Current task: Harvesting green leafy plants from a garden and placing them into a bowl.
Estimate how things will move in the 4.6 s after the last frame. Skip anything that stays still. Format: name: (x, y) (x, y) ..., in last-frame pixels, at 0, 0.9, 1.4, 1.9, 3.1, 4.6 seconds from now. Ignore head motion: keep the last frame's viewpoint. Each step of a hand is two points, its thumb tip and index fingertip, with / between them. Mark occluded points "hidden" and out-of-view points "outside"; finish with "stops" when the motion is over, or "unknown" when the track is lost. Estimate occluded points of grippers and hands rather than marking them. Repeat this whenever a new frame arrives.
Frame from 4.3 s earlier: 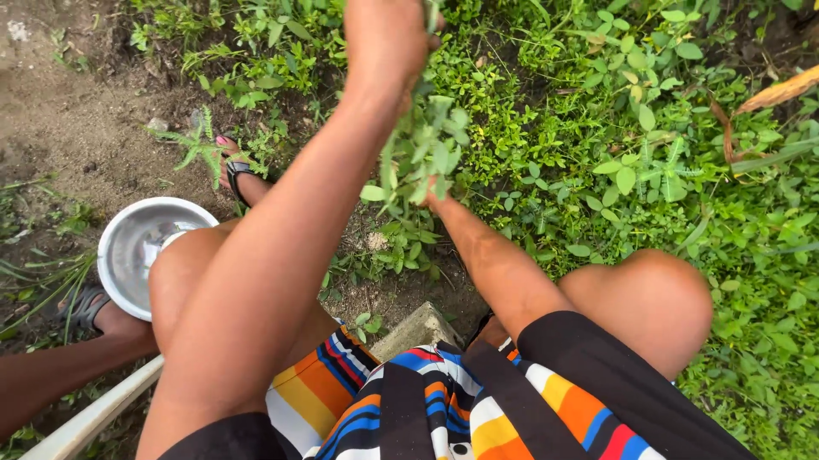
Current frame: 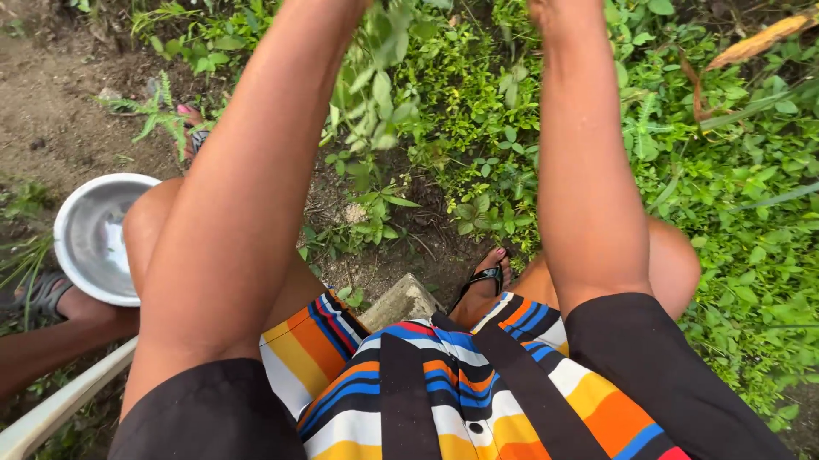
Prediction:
bunch of green leafy plants: hidden hidden hidden hidden (352, 66) (395, 38)

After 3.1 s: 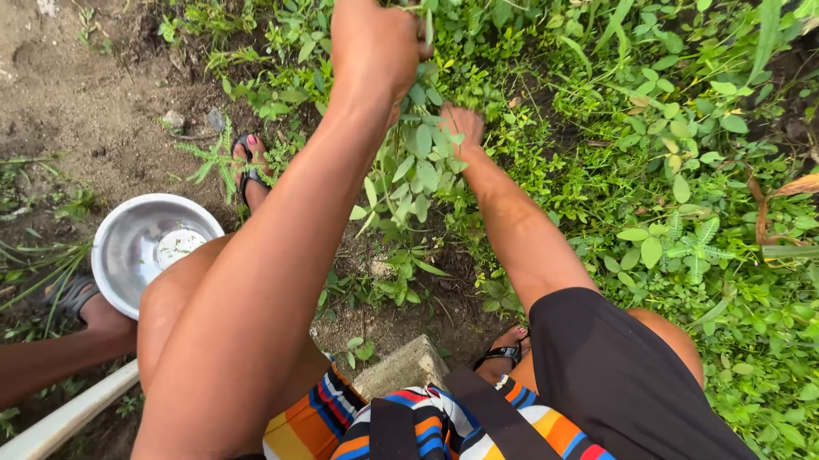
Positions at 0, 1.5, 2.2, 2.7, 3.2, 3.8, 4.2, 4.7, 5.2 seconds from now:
bunch of green leafy plants: (416, 141) (465, 130) (472, 152) (463, 145) (456, 128) (439, 136) (421, 144) (422, 143) (429, 147)
right hand: (443, 113)/(450, 119) (441, 38)/(435, 32) (504, 76)/(511, 77) (521, 76)/(530, 77) (467, 16)/(469, 40) (466, 116)/(432, 79) (487, 99)/(477, 85) (479, 121)/(466, 109) (466, 111)/(466, 108)

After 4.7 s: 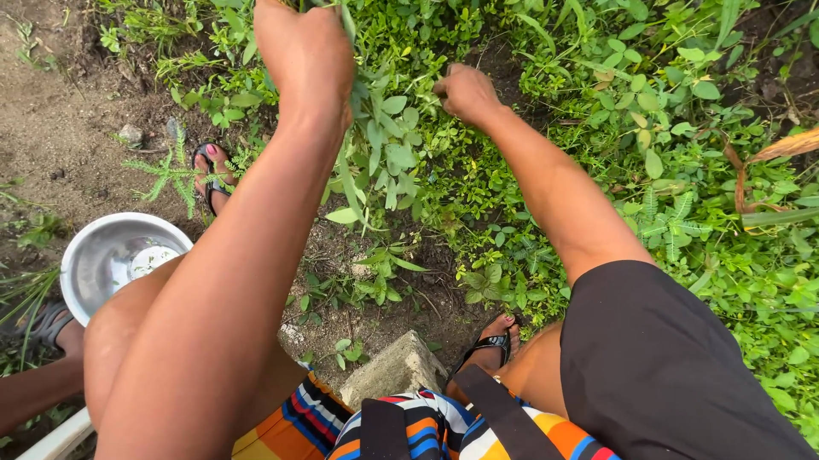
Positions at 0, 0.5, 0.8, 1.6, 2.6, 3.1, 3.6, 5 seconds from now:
bunch of green leafy plants: (381, 121) (389, 125) (391, 127) (401, 131) (401, 133) (409, 123) (403, 124) (401, 130)
left hand: (327, 17)/outside (349, 22)/outside (349, 26)/outside (369, 30)/outside (373, 30)/outside (368, 1)/(367, 13) outside/(360, 10) outside/(369, 17)
right hand: (448, 102)/(434, 92) (433, 93)/(434, 90) (439, 90)/(441, 83) (459, 115)/(468, 105) (459, 109)/(452, 106) (448, 135)/(453, 138) (443, 133)/(453, 126) (422, 132)/(427, 127)

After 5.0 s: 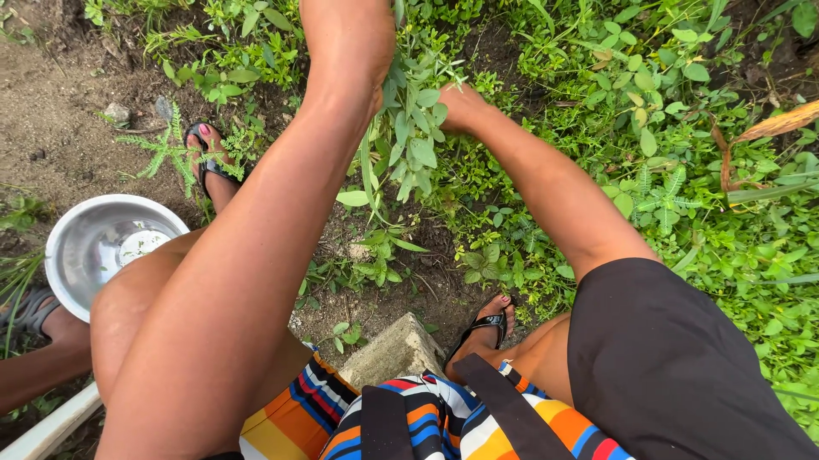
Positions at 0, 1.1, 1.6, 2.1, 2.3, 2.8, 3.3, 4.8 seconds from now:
bunch of green leafy plants: (409, 112) hidden hidden hidden (420, 116) (416, 110) (418, 106) (397, 101)
right hand: (426, 118)/(430, 114) (430, 122)/(430, 116) (409, 132)/(413, 120) (414, 112)/(416, 114) (446, 78)/(450, 78) (503, 84)/(507, 80) (492, 76)/(502, 71) outside

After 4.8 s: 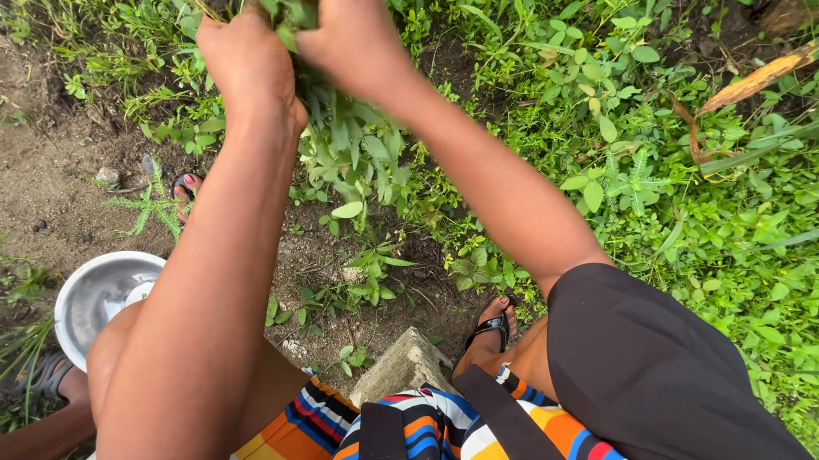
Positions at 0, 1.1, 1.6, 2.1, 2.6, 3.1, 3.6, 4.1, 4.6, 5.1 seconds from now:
bunch of green leafy plants: (339, 121) (365, 115) (354, 110) (347, 120) (331, 127) (333, 110) (330, 109) (332, 105) (340, 116) (341, 112)
left hand: outside (330, 32)/(329, 14) (317, 30)/(317, 10) (294, 28)/(299, 29) (269, 13)/(270, 18) (279, 32)/(272, 14) (289, 40)/(287, 21) (288, 36)/(288, 17) (293, 44)/(289, 24) (302, 38)/(296, 19)
right hand: (281, 32)/(299, 8) (493, 35)/(502, 38) (501, 50)/(501, 55) outside (310, 70)/(286, 47) (363, 22)/outside outside (423, 8)/(418, 10) (442, 12)/(445, 8) (418, 29)/(414, 34)

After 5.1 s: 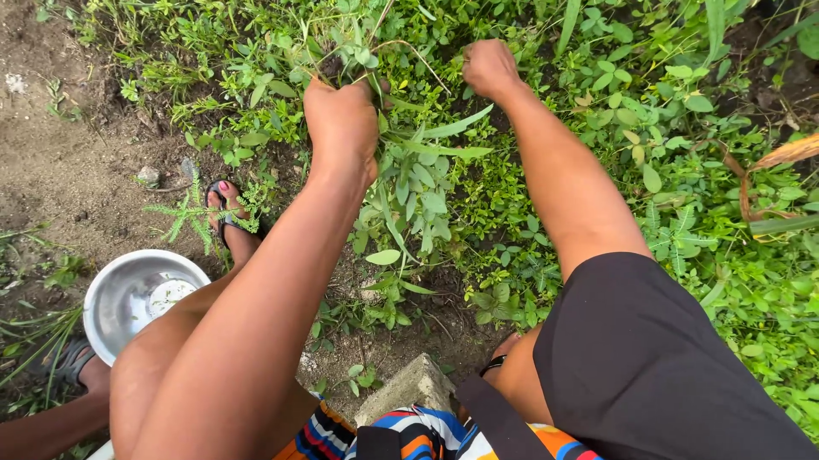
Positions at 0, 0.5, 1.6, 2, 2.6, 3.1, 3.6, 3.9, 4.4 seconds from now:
bunch of green leafy plants: (399, 151) (392, 150) (387, 132) (405, 148) (412, 143) (408, 149) (405, 145) (395, 144) (378, 146)
left hand: (372, 78)/(369, 60) (359, 77)/(354, 57) (352, 75)/(343, 48) (380, 92)/(379, 75) (402, 98)/(395, 78) (400, 107)/(391, 89) (395, 105)/(386, 84) (383, 103)/(371, 78) (345, 93)/(341, 78)
right hand: (474, 66)/(469, 70) (456, 5)/(465, 11) (401, 43)/(379, 36) (515, 46)/(509, 18) (508, 50)/(508, 39) (532, 40)/(536, 7) (534, 43)/(533, 51) (533, 39)/(540, 47) (419, 16)/(422, 23)

